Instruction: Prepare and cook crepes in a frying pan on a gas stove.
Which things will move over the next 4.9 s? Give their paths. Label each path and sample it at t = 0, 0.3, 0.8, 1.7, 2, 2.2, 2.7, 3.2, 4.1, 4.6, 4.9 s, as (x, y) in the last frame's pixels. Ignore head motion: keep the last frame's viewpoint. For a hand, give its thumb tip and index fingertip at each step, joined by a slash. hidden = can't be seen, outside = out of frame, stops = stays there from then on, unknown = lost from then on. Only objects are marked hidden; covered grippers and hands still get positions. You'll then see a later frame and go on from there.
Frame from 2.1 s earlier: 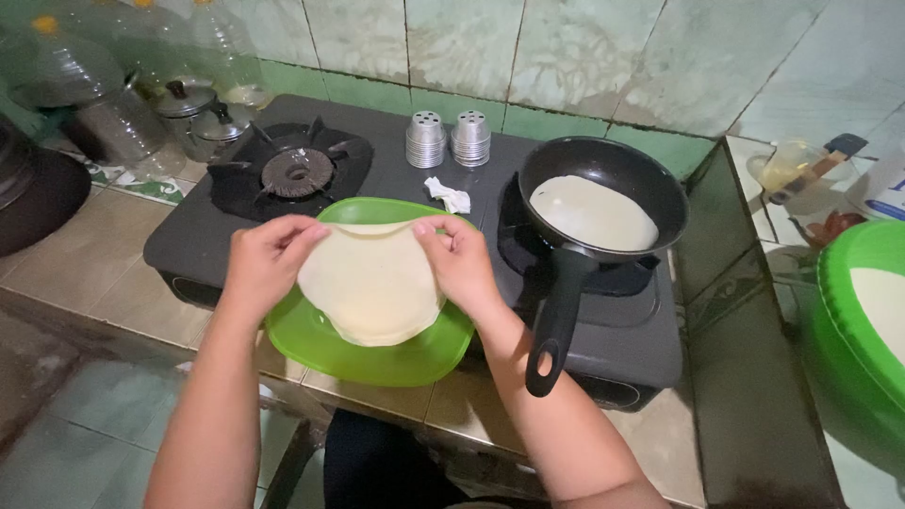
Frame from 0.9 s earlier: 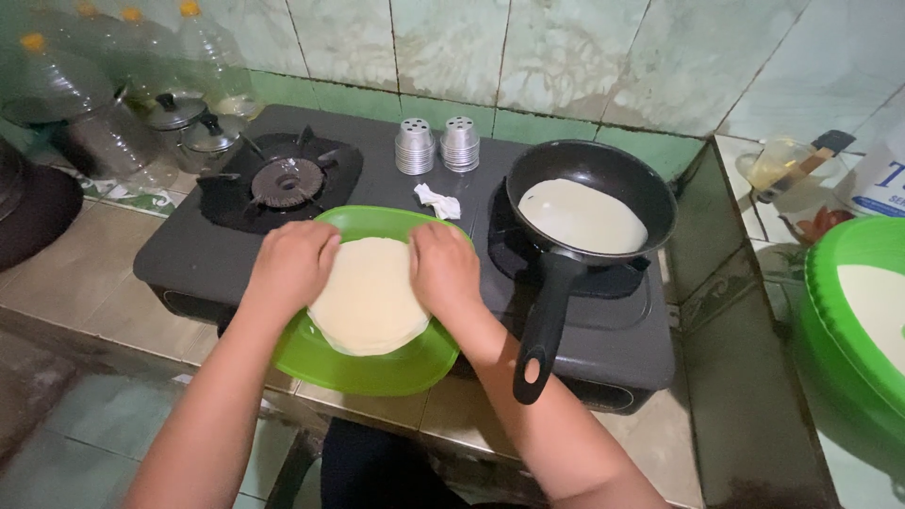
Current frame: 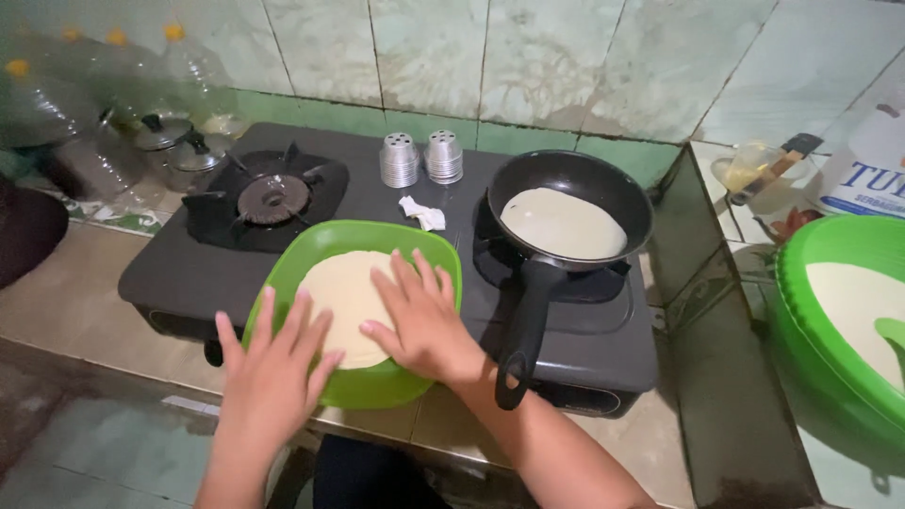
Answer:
green plastic plate: (353, 312) (353, 312) (332, 311) (246, 195) (250, 195) (258, 198) stops
cooked crepe: (351, 307) (350, 307) (337, 307) (252, 193) (257, 192) stops
left hand: (338, 355)/(325, 312) (277, 375)/(212, 381) (314, 399)/(304, 375) (246, 241)/(224, 222) (244, 238)/(229, 221) (232, 249)/(203, 263) (421, 145)/(427, 105) (443, 143)/(432, 100) (462, 162)/(464, 166) stops
right hand: (365, 326)/(378, 270) (359, 355)/(348, 324) outside (668, 311)/(666, 297) (677, 265)/(687, 245) (685, 248)/(706, 225) (693, 246)/(715, 221) (683, 249)/(710, 219) (672, 260)/(681, 256) stops

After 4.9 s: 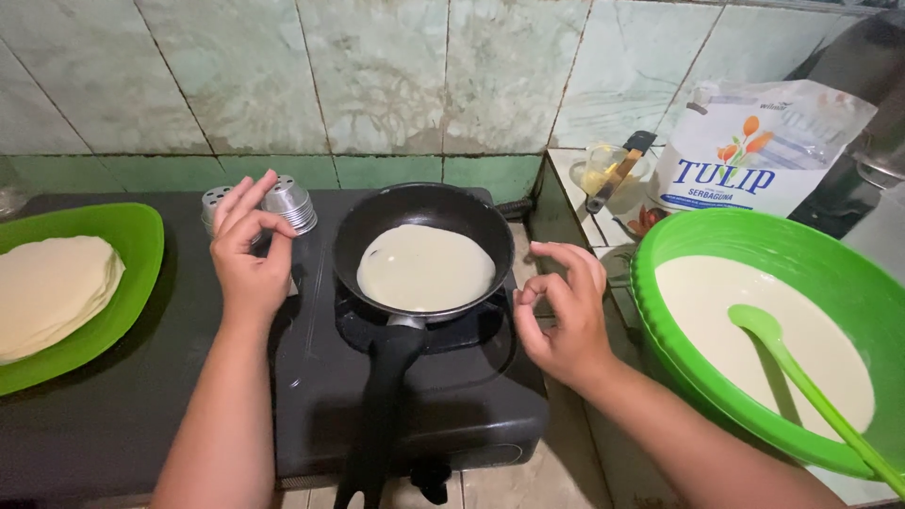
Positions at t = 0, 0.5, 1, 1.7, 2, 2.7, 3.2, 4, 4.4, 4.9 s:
left hand: (284, 230)/(286, 233) (299, 236)/(288, 241) (301, 236)/(288, 238) (303, 240)/(300, 245) (300, 240)/(295, 246) (299, 239)/(302, 216) (301, 236)/(310, 227) (236, 226)/(207, 165) (233, 227)/(205, 167) (228, 222)/(218, 167)

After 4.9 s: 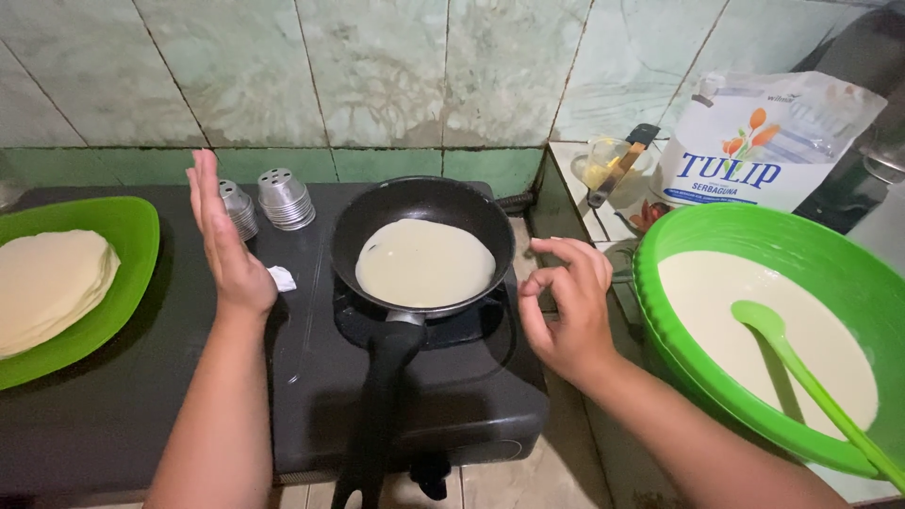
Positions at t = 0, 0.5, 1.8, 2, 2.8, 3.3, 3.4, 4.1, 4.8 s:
left hand: (219, 214)/(208, 157) (247, 203)/(268, 207) (260, 210)/(252, 216) (256, 209)/(243, 219) (260, 217)/(245, 223) (264, 217)/(252, 224) (265, 217)/(256, 222) (270, 220)/(249, 226) (275, 224)/(268, 227)

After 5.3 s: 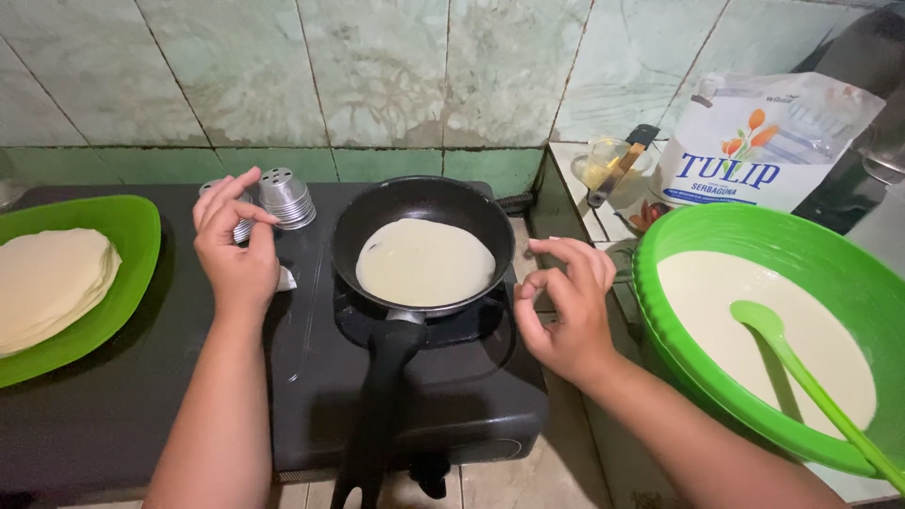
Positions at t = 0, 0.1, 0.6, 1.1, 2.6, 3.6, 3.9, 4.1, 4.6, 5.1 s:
left hand: (262, 220)/(268, 223) (264, 218)/(268, 221) (273, 221)/(276, 219) (254, 211)/(283, 203) (271, 227)/(286, 218) (262, 214)/(267, 221) (251, 225)/(253, 205) (248, 222)/(239, 194) stops

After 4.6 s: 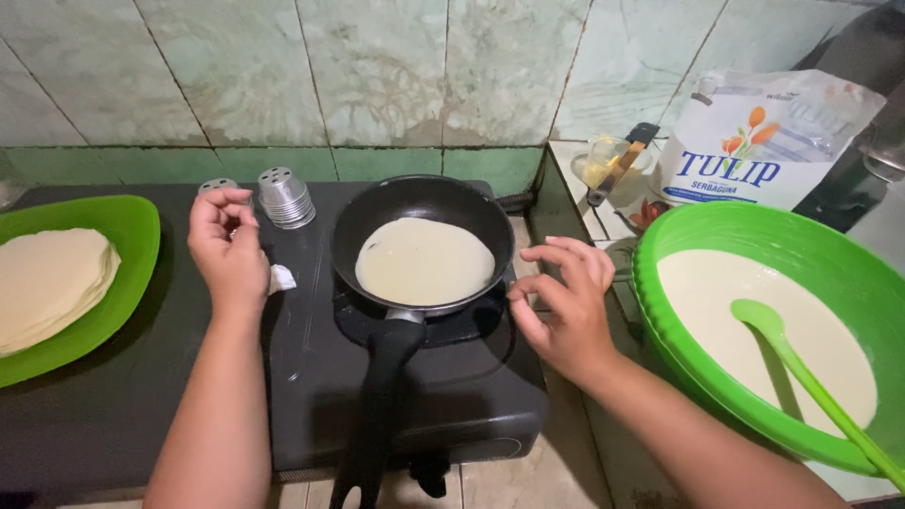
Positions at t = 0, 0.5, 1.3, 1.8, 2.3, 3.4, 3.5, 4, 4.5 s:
left hand: (248, 217)/(243, 197) (255, 223)/(243, 196) (247, 235)/(256, 215) (247, 235)/(259, 238) (248, 234)/(261, 237) stops
right hand: (516, 297)/(521, 295) (522, 296)/(527, 295) (535, 307)/(529, 311) stops

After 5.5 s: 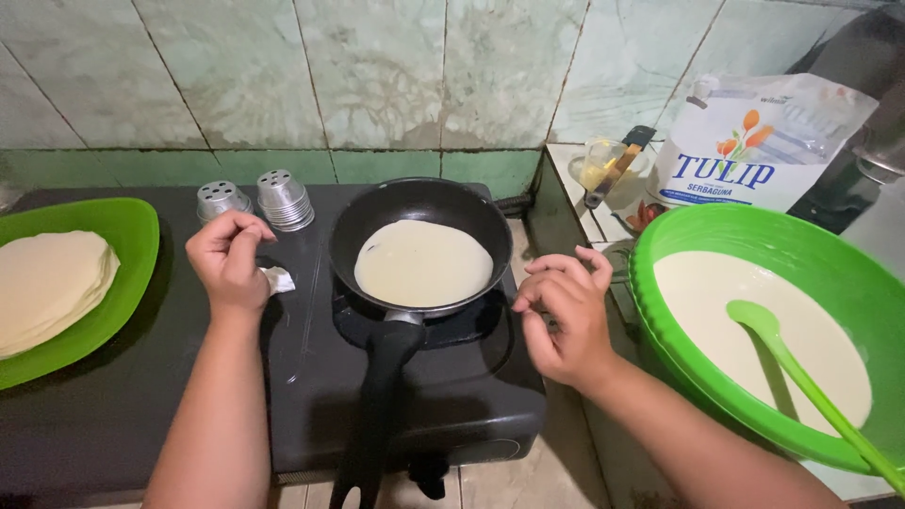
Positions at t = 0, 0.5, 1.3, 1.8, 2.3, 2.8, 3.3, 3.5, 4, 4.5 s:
green plastic spoon: (802, 379) (802, 379) (802, 379) (802, 379) (855, 354) (786, 302) (811, 366) (883, 408) (890, 370) (777, 314)
left hand: (250, 229)/(264, 235) (221, 213)/(206, 183) unknown
right hand: (533, 309)/(527, 311) (513, 332)/(508, 323) outside/(896, 469) outside/(867, 441) outside/(898, 373) (837, 306)/(795, 312) outside/(847, 380) outside outside (861, 303)/(837, 357)

